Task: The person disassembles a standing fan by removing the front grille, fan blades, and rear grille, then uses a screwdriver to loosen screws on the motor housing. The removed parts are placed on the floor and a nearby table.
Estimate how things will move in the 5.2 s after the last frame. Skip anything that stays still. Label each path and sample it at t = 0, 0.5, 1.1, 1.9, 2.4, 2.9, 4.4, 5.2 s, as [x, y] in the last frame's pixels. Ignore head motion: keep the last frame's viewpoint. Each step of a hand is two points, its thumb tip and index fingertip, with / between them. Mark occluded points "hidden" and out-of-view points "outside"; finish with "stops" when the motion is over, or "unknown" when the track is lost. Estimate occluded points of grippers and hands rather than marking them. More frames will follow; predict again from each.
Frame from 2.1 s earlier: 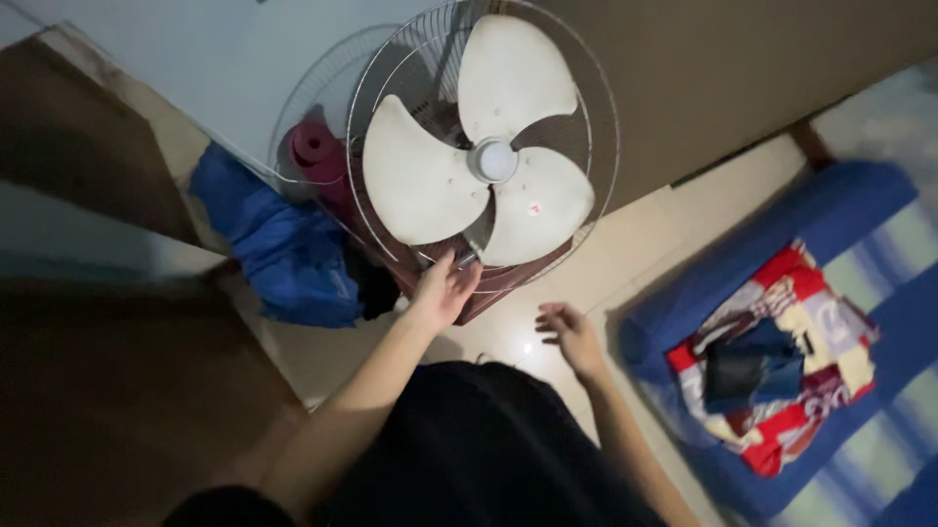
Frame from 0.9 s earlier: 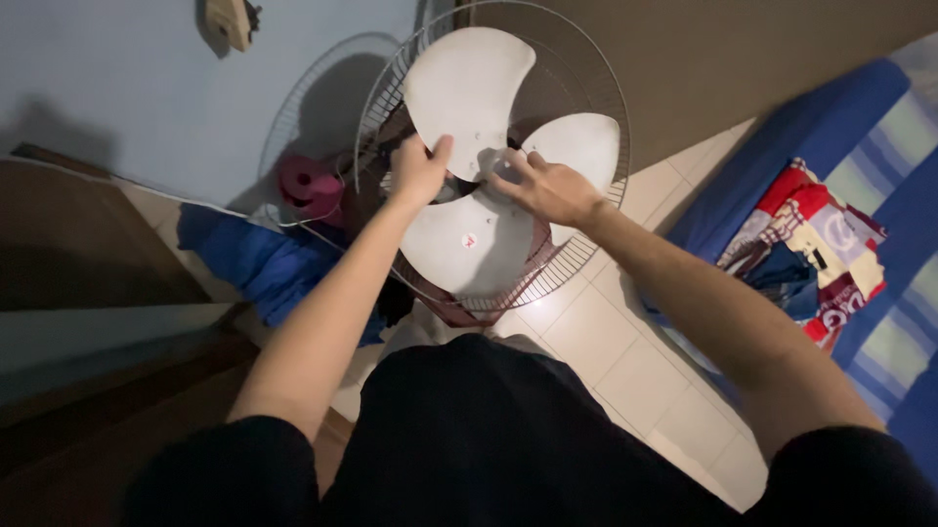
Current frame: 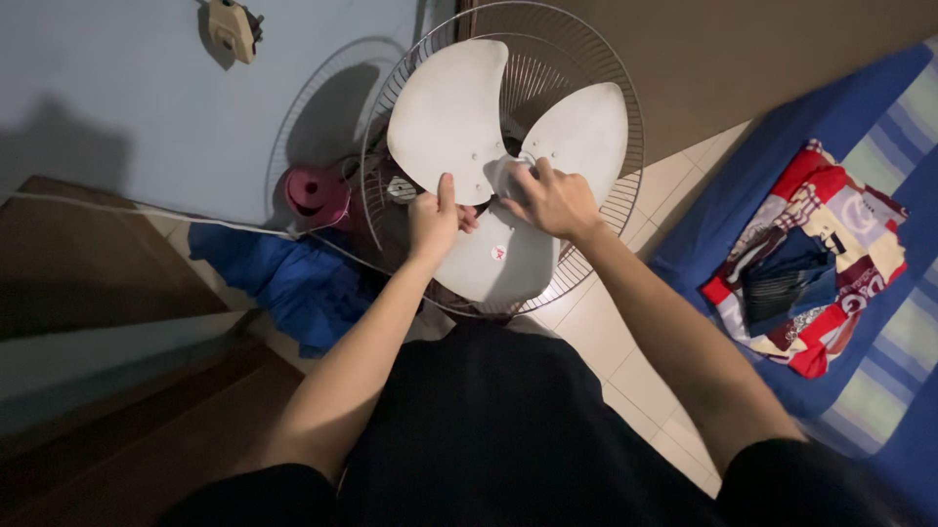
right hand: [504, 203]/[514, 164] [503, 199]/[517, 159] [501, 166]/[532, 151] [497, 203]/[512, 160] [494, 197]/[513, 145] [499, 171]/[531, 158] [506, 214]/[499, 166] [496, 207]/[517, 162]

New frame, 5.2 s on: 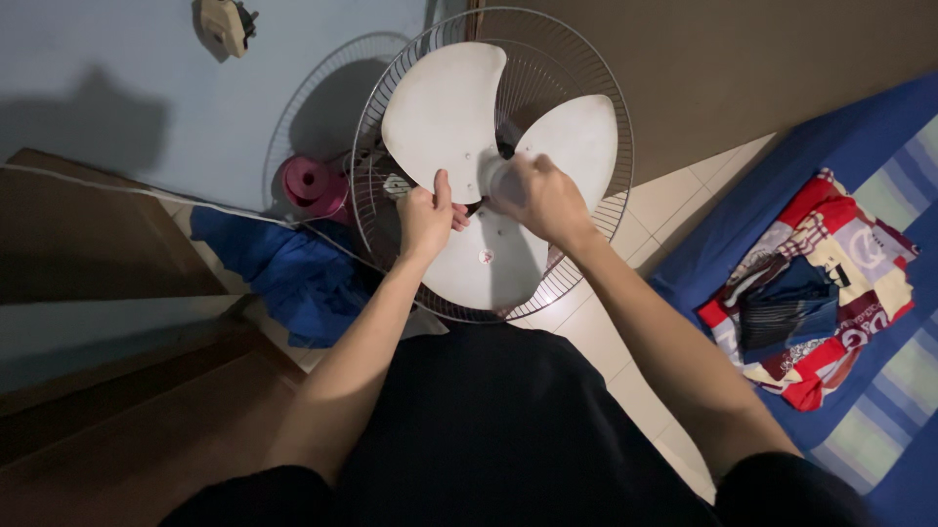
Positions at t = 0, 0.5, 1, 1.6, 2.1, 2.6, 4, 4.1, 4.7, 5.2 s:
white three-blade fan propeller: [495, 180] [494, 186] [489, 182] [490, 182] [489, 164] [491, 167] [486, 169] [487, 170] [477, 183] [449, 161]
round pale blue blade cap: [507, 181] [505, 186] [502, 180] [503, 178] [503, 156] [509, 161] [509, 166] [507, 167] [512, 180] [569, 250]
left hand: [447, 170]/[459, 210] [452, 165]/[458, 207] [461, 134]/[456, 168] [458, 136]/[454, 171] [455, 136]/[456, 183] [450, 141]/[455, 188] [448, 147]/[453, 194] [448, 148]/[453, 194] [432, 154]/[435, 198] [381, 151]/[387, 167]
right hand: [497, 206]/[520, 163] [501, 214]/[514, 164] [500, 214]/[506, 163] [492, 194]/[521, 162] [517, 185]/[503, 148] [498, 184]/[525, 131] [505, 202]/[514, 135] [508, 211]/[495, 153] [494, 188]/[513, 173] [582, 256]/[576, 234]

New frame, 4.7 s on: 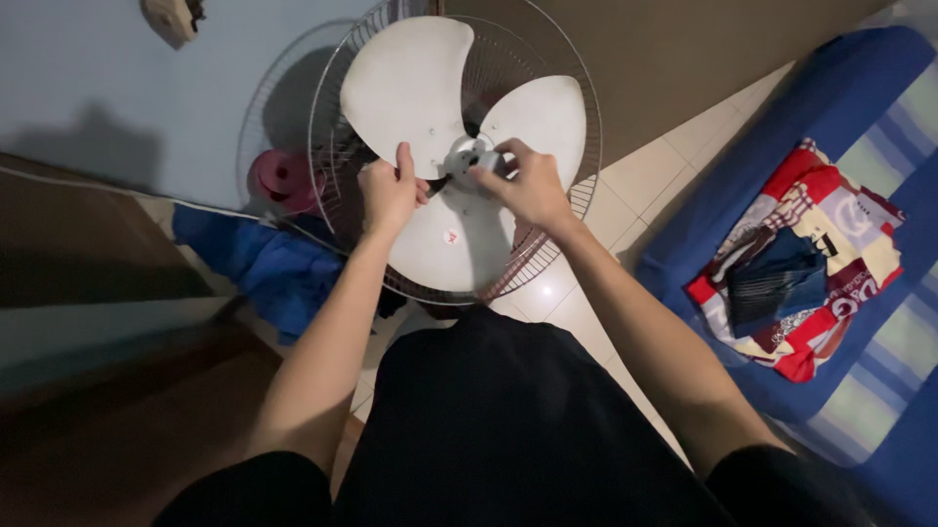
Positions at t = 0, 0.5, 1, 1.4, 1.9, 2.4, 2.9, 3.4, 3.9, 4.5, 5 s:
white three-blade fan propeller: [469, 161] [437, 140] [451, 128] [451, 128] [451, 128] [451, 128] [451, 128] [451, 128] [451, 128] [472, 222] [475, 213]
round pale blue blade cap: [495, 164] [562, 234] [576, 314] [693, 484] outside outside outside hidden hidden hidden hidden
left hand: [410, 143]/[419, 188] [356, 145]/[366, 160] [478, 294]/[476, 293] [575, 378]/[568, 373] outside outside [642, 510]/[630, 498] [497, 449]/[488, 454] [447, 428]/[443, 426] [385, 246]/[402, 252] [401, 217]/[413, 227]
right hand: [478, 175]/[498, 155] [577, 239]/[571, 214] [575, 329]/[584, 299] [655, 484]/[697, 468] outside outside outside [598, 483]/[598, 467] [531, 422]/[530, 412] [553, 221]/[558, 186] [520, 206]/[526, 184]

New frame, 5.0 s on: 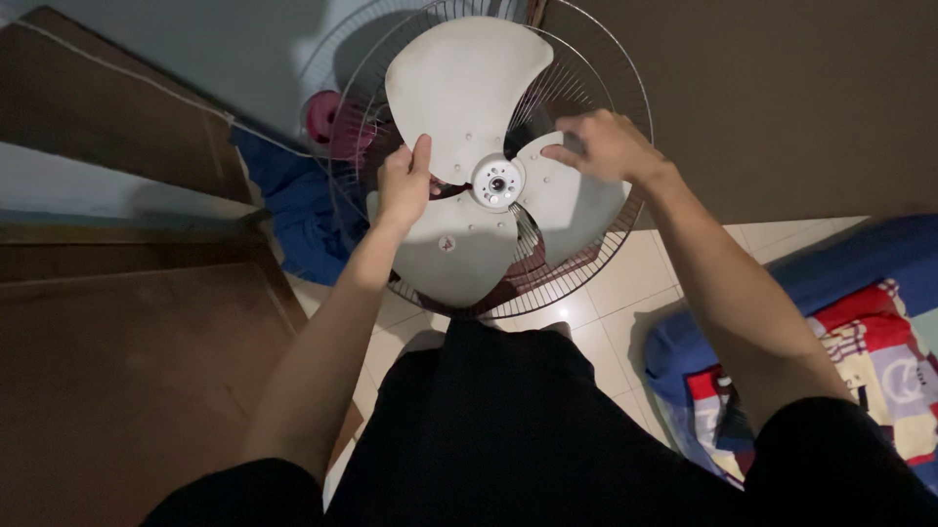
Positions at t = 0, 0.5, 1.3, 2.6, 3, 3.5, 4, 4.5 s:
white three-blade fan propeller: [497, 183] [503, 177] [614, 295] [526, 341] [513, 328] [505, 332] [504, 335] [519, 335]
left hand: [427, 140]/[436, 158] [436, 135]/[444, 152] [511, 193]/[504, 167] [450, 332]/[447, 338] [446, 330]/[445, 334] [435, 340]/[435, 342] [431, 351]/[430, 352] [433, 354]/[428, 356]
right hand: [545, 155]/[556, 139] [552, 150]/[567, 131] [665, 337]/[683, 366] [530, 418]/[528, 419] [527, 391]/[523, 392] [516, 394]/[514, 394] [507, 393]/[515, 392] [505, 401]/[516, 399]

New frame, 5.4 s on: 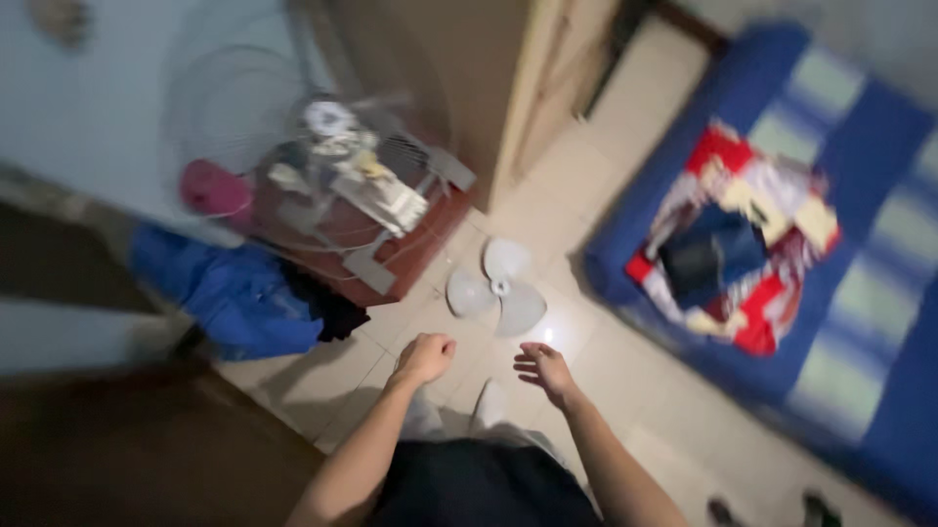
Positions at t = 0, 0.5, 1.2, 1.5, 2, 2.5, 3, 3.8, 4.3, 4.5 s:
gray plastic blade hub adapter: [327, 117] [327, 117] [327, 117] [327, 117] [357, 219] [351, 223] [353, 225] [357, 230] [409, 244] [436, 260]
left hand: [452, 346]/[450, 348] [390, 346]/[388, 335] [367, 260]/[349, 162] [363, 264]/[331, 160] [366, 254]/[338, 159] [365, 262]/[342, 152] [343, 231]/[330, 151] [375, 269]/[348, 156] stops
right hand: [529, 347]/[522, 348] [512, 343]/[507, 343] [434, 317]/[432, 320] [404, 286]/[427, 256] [369, 243]/[399, 213] [367, 258]/[393, 225] [361, 255]/[400, 241] [353, 263]/[390, 240] [394, 279]/[422, 231] [412, 290]/[446, 252]

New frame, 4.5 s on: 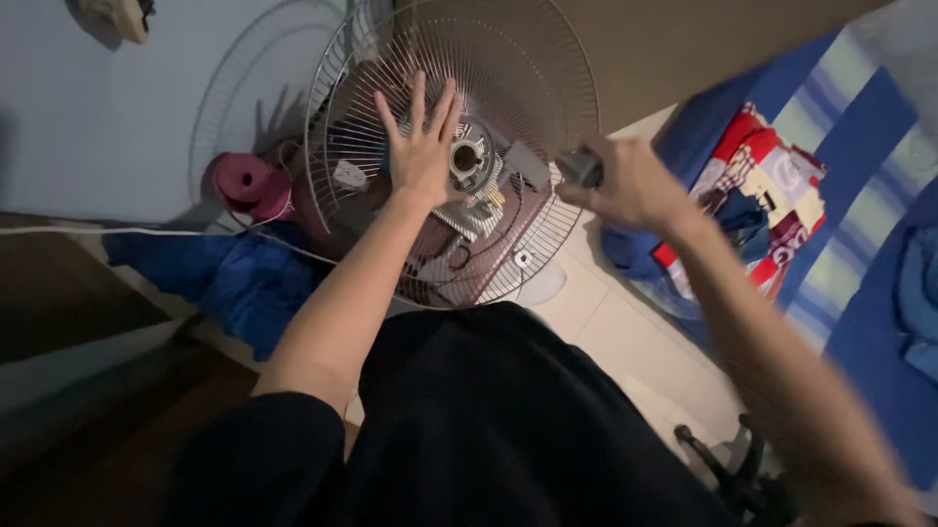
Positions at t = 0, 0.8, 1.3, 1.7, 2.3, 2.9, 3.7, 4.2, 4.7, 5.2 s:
gray plastic blade hub adapter: [579, 168] [637, 353] outside outside outside outside outside outside hidden hidden
yellow and black screwdriver: hidden hidden outside outside outside outside outside [641, 487] [441, 413] [412, 379]
left hand: [466, 206]/[458, 92] [419, 185]/[392, 105] [600, 421]/[620, 391] outside outside outside outside/[579, 514] [440, 472]/[436, 458] [299, 474]/[296, 467] [229, 470]/[228, 459]
right hand: [560, 195]/[580, 164] [624, 356]/[650, 333] outside outside outside outside outside [635, 492]/[627, 513] [425, 435]/[434, 447] [396, 399]/[406, 412]

